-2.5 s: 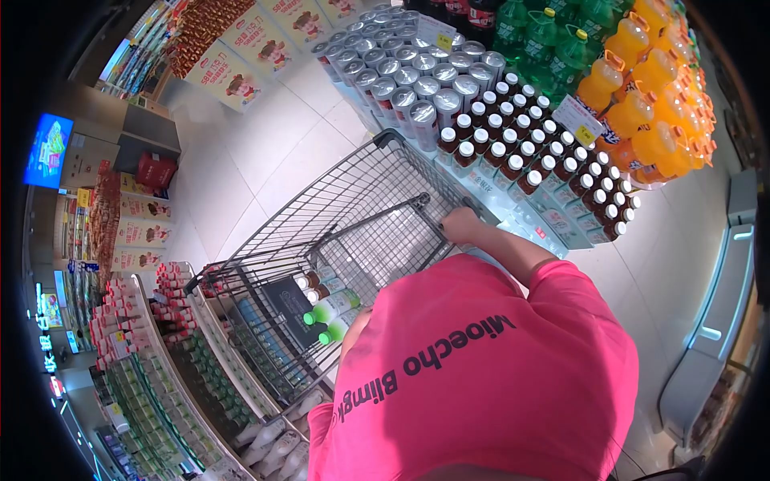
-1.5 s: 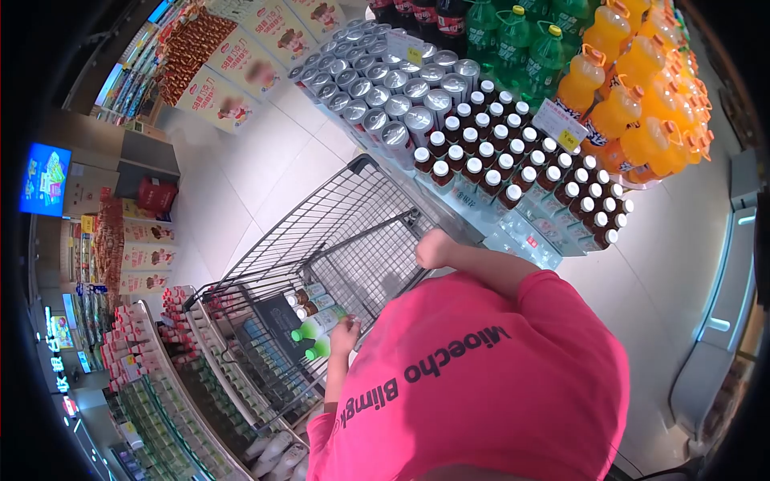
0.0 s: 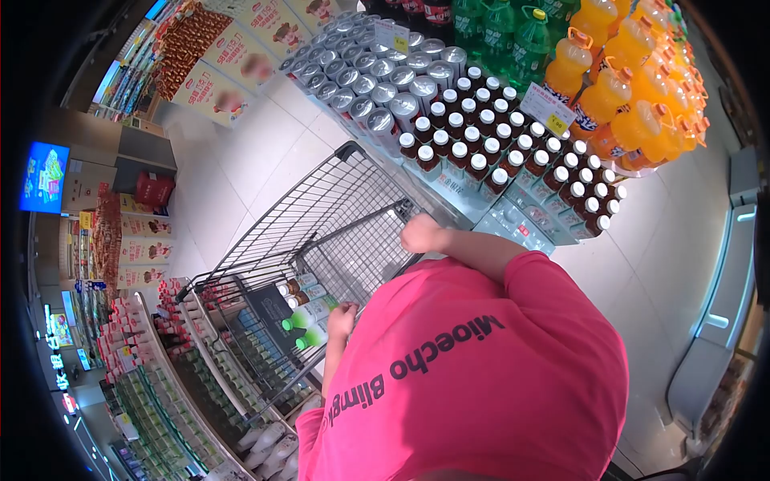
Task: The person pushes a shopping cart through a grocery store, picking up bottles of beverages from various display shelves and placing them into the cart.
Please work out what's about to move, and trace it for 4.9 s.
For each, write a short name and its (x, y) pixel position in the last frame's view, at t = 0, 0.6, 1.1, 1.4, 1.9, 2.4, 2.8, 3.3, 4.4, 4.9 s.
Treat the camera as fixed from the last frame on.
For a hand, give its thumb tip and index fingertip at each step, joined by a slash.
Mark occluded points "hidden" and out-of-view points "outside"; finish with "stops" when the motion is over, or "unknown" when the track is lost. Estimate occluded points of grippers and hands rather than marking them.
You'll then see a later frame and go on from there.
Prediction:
white-capped brown tea bottle: (493, 185) (493, 185) (493, 185) (493, 185) (493, 185) (494, 185) (495, 184) (495, 195) (398, 250) (389, 247)
left hand: (355, 305)/(354, 307) (357, 304)/(354, 311) (357, 305)/(353, 311) (356, 305)/(353, 311) (354, 304)/(354, 309) (353, 302)/(352, 305) (354, 296)/(351, 293) (344, 279)/(342, 275) (418, 263)/(398, 232) (405, 248)/(386, 228)
right hand: (405, 242)/(415, 242) (405, 241)/(414, 240) (404, 240)/(413, 239) (401, 240)/(411, 239) (401, 226)/(401, 222) (481, 167)/(491, 158) (489, 181)/(500, 174) (489, 194)/(499, 183) (384, 258)/(375, 223) (397, 240)/(391, 232)

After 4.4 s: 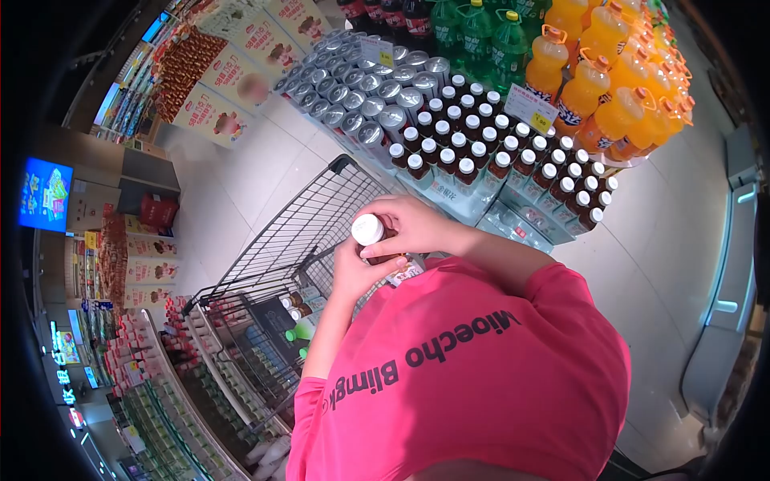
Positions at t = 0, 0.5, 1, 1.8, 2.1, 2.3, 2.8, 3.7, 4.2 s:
white-capped brown tea bottle: (385, 250) (378, 249) (372, 245) (377, 233) (383, 235) (388, 237) (394, 241) (389, 238) (390, 250)
white-capped brown tea bottle: (464, 174) (464, 174) (464, 174) (466, 172) (465, 172) (465, 172) (465, 172) (469, 183) (470, 191)
left hand: (403, 261)/(384, 233) (392, 248)/(374, 231) (381, 245)/(363, 232) (384, 228)/(368, 225) (391, 229)/(374, 227) (393, 230)/(376, 229) (400, 234)/(383, 233) (394, 230)/(377, 231) (392, 240)/(378, 243)
right hand: (368, 256)/(360, 224) (383, 240)/(379, 235) (379, 234)/(371, 231) (462, 180)/(472, 162) (457, 176)/(469, 161) (459, 175)/(469, 161) (459, 175)/(467, 162) (461, 186)/(467, 172) (465, 195)/(466, 179)

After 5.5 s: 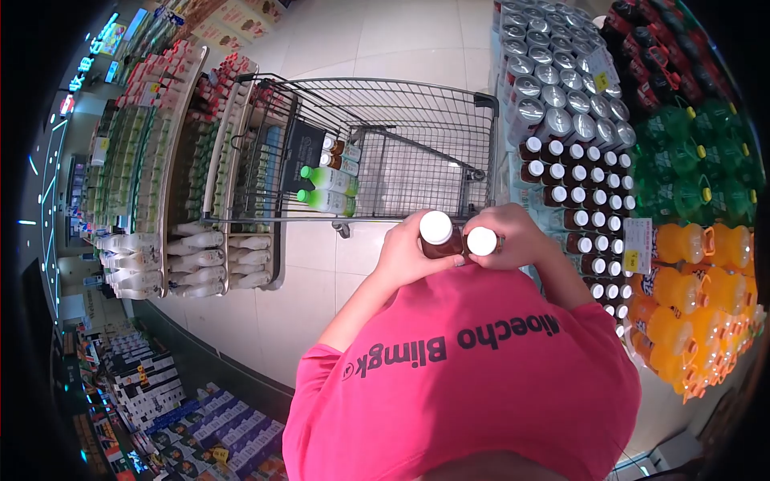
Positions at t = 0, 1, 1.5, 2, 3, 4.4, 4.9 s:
white-capped brown tea bottle: (440, 240) (315, 104) (333, 116) (341, 127) (336, 130) (355, 139) (355, 139)
white-capped brown tea bottle: (480, 240) (382, 140) (373, 123) (344, 103) (388, 140) (563, 222) (557, 219)
left hand: (458, 260)/(439, 220) (327, 105)/(315, 104) (343, 121)/(331, 122) (350, 134)/(340, 138) (338, 141)/(325, 132) (409, 208)/(408, 205) (398, 216)/(396, 214)
right hand: (479, 256)/(472, 236) (387, 160)/(383, 147) (376, 138)/(375, 128) (347, 113)/(350, 105) (390, 154)/(394, 143) (555, 220)/(568, 214) (551, 216)/(565, 213)

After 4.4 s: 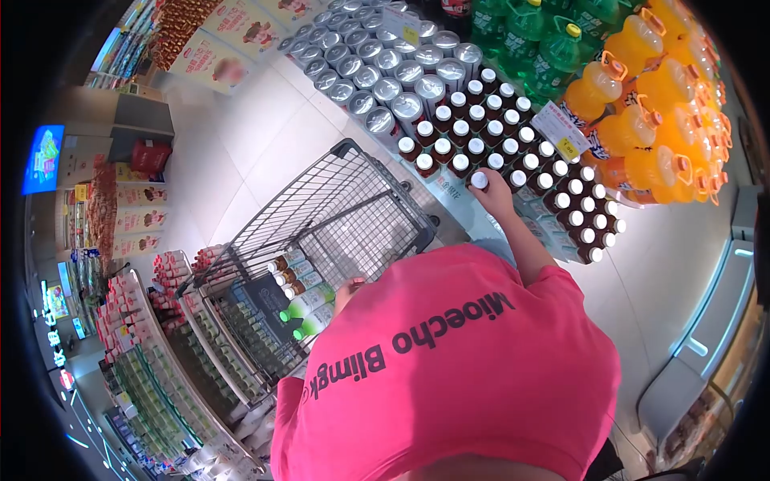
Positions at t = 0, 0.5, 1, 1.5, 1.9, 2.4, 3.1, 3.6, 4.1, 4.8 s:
left hand: (363, 283)/(362, 279) (361, 294)/(360, 293) (362, 294)/(360, 294) (360, 293)/(357, 291) (359, 293)/(356, 290) (361, 293)/(358, 290) (360, 292)/(357, 289) (360, 292)/(357, 289) (344, 302)/(342, 299) (312, 331)/(311, 332)
right hand: (472, 189)/(479, 173) (470, 185)/(478, 171) (468, 189)/(482, 175) (473, 197)/(486, 179) (473, 196)/(486, 178) (472, 197)/(487, 176) (476, 198)/(487, 178) (477, 198)/(487, 177) (458, 212)/(460, 197) (393, 247)/(397, 245)

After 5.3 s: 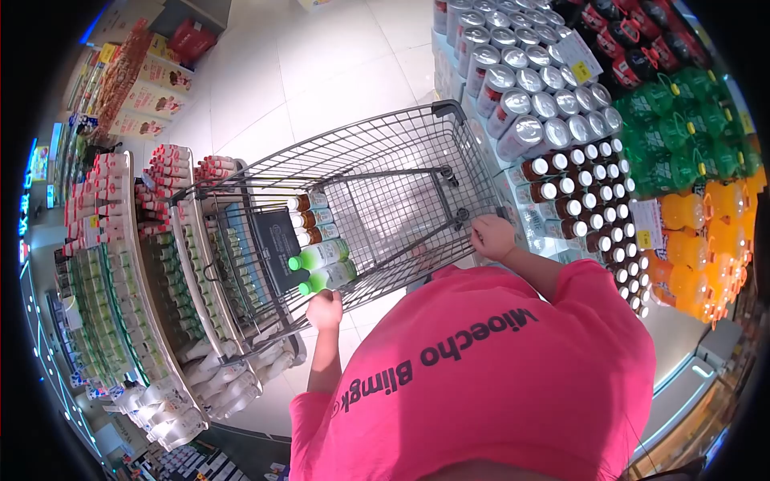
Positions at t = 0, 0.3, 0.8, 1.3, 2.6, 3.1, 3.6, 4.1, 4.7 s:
wire shopping cart: (355, 216) (331, 208) (315, 187) (306, 162) (247, 158) (237, 162) (227, 167) (212, 170) (199, 174)
left hand: (335, 292)/(333, 298) (321, 277)/(319, 285) (309, 248)/(306, 256) (308, 222)/(307, 234) (268, 178)/(274, 191) (257, 170)/(265, 181) (245, 157)/(253, 166) (225, 147)/(233, 153) (212, 143)/(221, 147)
right hand: (475, 233)/(478, 231) (457, 217)/(461, 215) (444, 187)/(448, 185) (430, 142)/(434, 138) (332, 73)/(331, 72) (305, 68)/(305, 66) (272, 64)/(273, 63) (232, 73)/(233, 72) (216, 78)/(216, 77)

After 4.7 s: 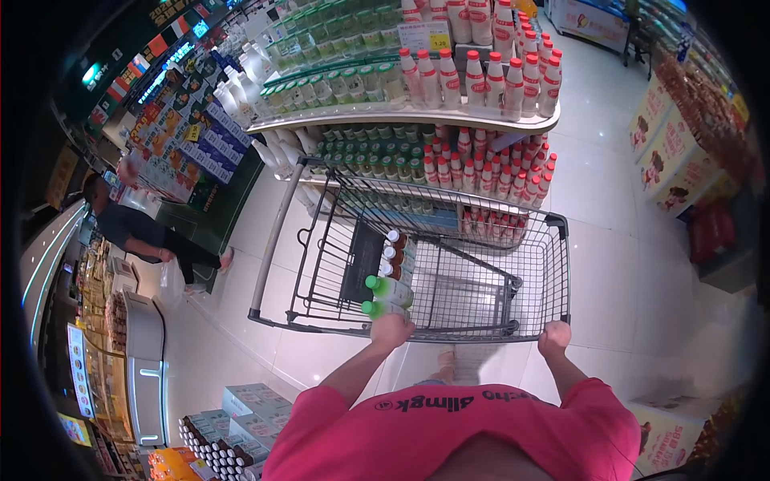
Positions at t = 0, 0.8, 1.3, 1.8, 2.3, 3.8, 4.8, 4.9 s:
wire shopping cart: (421, 265) (441, 241) (431, 237) (409, 243) (406, 240) (411, 218) stops
left hand: (411, 323)/(401, 329) (430, 311)/(417, 315) (425, 302)/(411, 311) (413, 299)/(402, 307) (404, 293)/(395, 300) (403, 278)/(394, 288) stops
right hand: (544, 333)/(547, 333) (558, 309)/(562, 308) (555, 304)/(556, 305) (544, 303)/(546, 306) (534, 297)/(537, 301) (531, 281)/(537, 284) stops

